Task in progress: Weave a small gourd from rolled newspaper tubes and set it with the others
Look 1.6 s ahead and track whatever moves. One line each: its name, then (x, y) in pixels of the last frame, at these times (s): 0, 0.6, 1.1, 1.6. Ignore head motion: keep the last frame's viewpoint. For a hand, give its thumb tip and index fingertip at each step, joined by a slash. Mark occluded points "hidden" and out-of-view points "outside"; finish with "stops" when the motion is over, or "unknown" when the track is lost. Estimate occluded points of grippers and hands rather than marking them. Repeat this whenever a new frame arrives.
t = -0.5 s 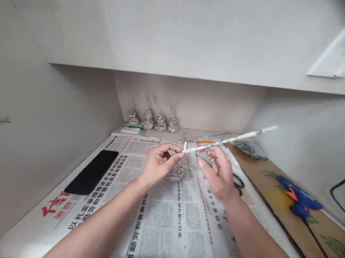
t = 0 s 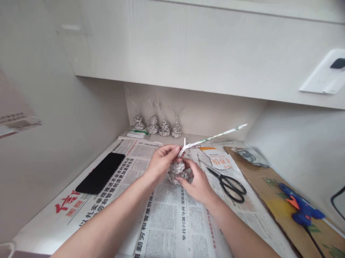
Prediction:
left hand: (182, 148)/(183, 150) (177, 144)/(177, 150) (189, 167)/(185, 149) (182, 181)/(182, 162)
right hand: (179, 177)/(181, 159) (180, 174)/(179, 163) (182, 172)/(180, 164) (184, 169)/(183, 162)

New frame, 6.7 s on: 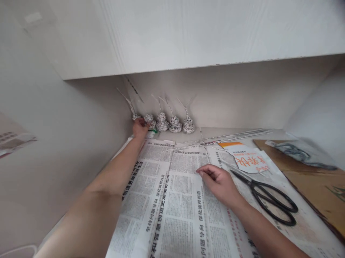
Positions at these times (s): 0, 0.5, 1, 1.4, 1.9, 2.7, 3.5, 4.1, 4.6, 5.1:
left hand: (149, 124)/(142, 120) (164, 134)/(165, 132) (151, 127)/(149, 123) (154, 126)/(151, 123) (150, 123)/(147, 120) (133, 90)/(132, 83) (138, 86)/(136, 85) (169, 137)/(171, 135) (175, 147)/(177, 148) unknown
right hand: (201, 172)/(198, 173) (201, 172)/(198, 174) (200, 172)/(198, 174) (200, 171)/(198, 174) (200, 172)/(198, 174) (200, 172)/(198, 175) (201, 171)/(198, 174) (201, 173)/(200, 178) (204, 173)/(207, 186) (265, 146)/(247, 149)

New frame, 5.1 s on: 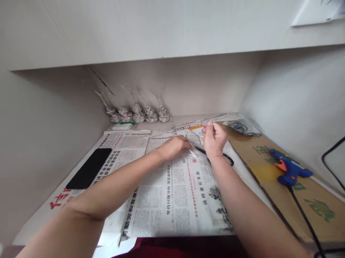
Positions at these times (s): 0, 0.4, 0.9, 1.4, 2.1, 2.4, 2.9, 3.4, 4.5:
rolled newspaper tube: hidden (178, 141) (184, 137) (179, 141) (179, 137) (188, 123) (205, 119) (217, 131) (174, 141)
right hand: (209, 122)/(201, 126) (207, 124)/(201, 125) (210, 122)/(205, 122) (208, 123)/(204, 123) (179, 140)/(181, 146) (174, 145)/(177, 149) (174, 139)/(173, 141) (173, 139)/(172, 139) (175, 137)/(169, 145)

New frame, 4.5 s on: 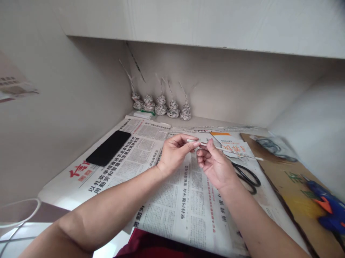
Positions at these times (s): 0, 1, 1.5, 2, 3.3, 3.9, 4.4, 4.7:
rolled newspaper tube: (208, 144) (211, 144) (212, 141) (204, 144) (198, 147) (199, 151) (204, 149) (205, 149)
left hand: (200, 143)/(197, 140) (198, 141)/(195, 138) (211, 175)/(219, 174) (213, 183)/(226, 186) (194, 138)/(192, 138) (202, 150)/(202, 146) (201, 148)/(204, 141) (203, 147)/(205, 140)
right hand: (209, 140)/(199, 146) (209, 139)/(205, 147) (207, 140)/(204, 148) (202, 143)/(201, 154) (198, 147)/(197, 162) (203, 151)/(199, 143) (205, 146)/(203, 141) (204, 146)/(201, 146)

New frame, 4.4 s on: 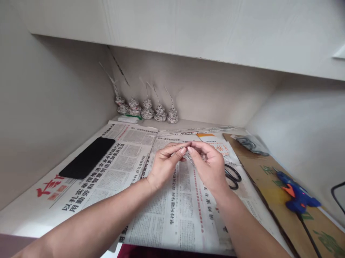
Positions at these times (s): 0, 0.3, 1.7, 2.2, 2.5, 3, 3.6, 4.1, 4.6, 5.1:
rolled newspaper tube: (189, 152) (190, 151) (203, 154) (207, 159) (214, 162) (214, 163) (224, 174) (195, 158) (192, 167) (190, 166)
left hand: (186, 151)/(189, 144) (188, 150)/(189, 142) (180, 143)/(179, 144) (178, 142)/(178, 145) (177, 140)/(178, 144) (177, 138)/(175, 144) (178, 140)/(176, 144) stops
right hand: (190, 149)/(188, 144) (189, 149)/(187, 149) (185, 143)/(181, 143) (184, 145)/(176, 142) (185, 145)/(174, 141) (182, 146)/(174, 142) (182, 146)/(180, 145) (182, 148)/(180, 149) (179, 149)/(177, 150) (180, 149)/(177, 147)

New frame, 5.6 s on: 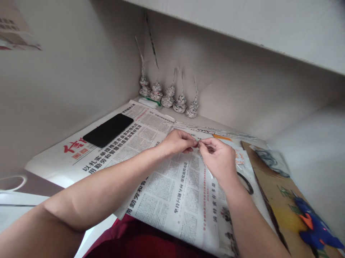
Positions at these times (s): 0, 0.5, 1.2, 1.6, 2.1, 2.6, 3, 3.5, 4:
rolled newspaper tube: (209, 168) (208, 167) (204, 155) (205, 155) (203, 155) (199, 156) (210, 167) (206, 159) (203, 156)
left hand: (200, 143)/(199, 145) (199, 146)/(199, 149) (195, 144)/(196, 148) (195, 144)/(194, 150) (193, 143)/(195, 147) (197, 135)/(193, 143) (202, 136)/(197, 140) (199, 136)/(195, 142) (200, 139)/(195, 144)
right hand: (201, 143)/(199, 143) (201, 145)/(198, 141) (200, 146)/(195, 142) (199, 146)/(195, 141) (198, 146)/(194, 142) (195, 149)/(188, 142) (196, 142)/(196, 143) (197, 144)/(195, 146) (195, 144)/(195, 150)

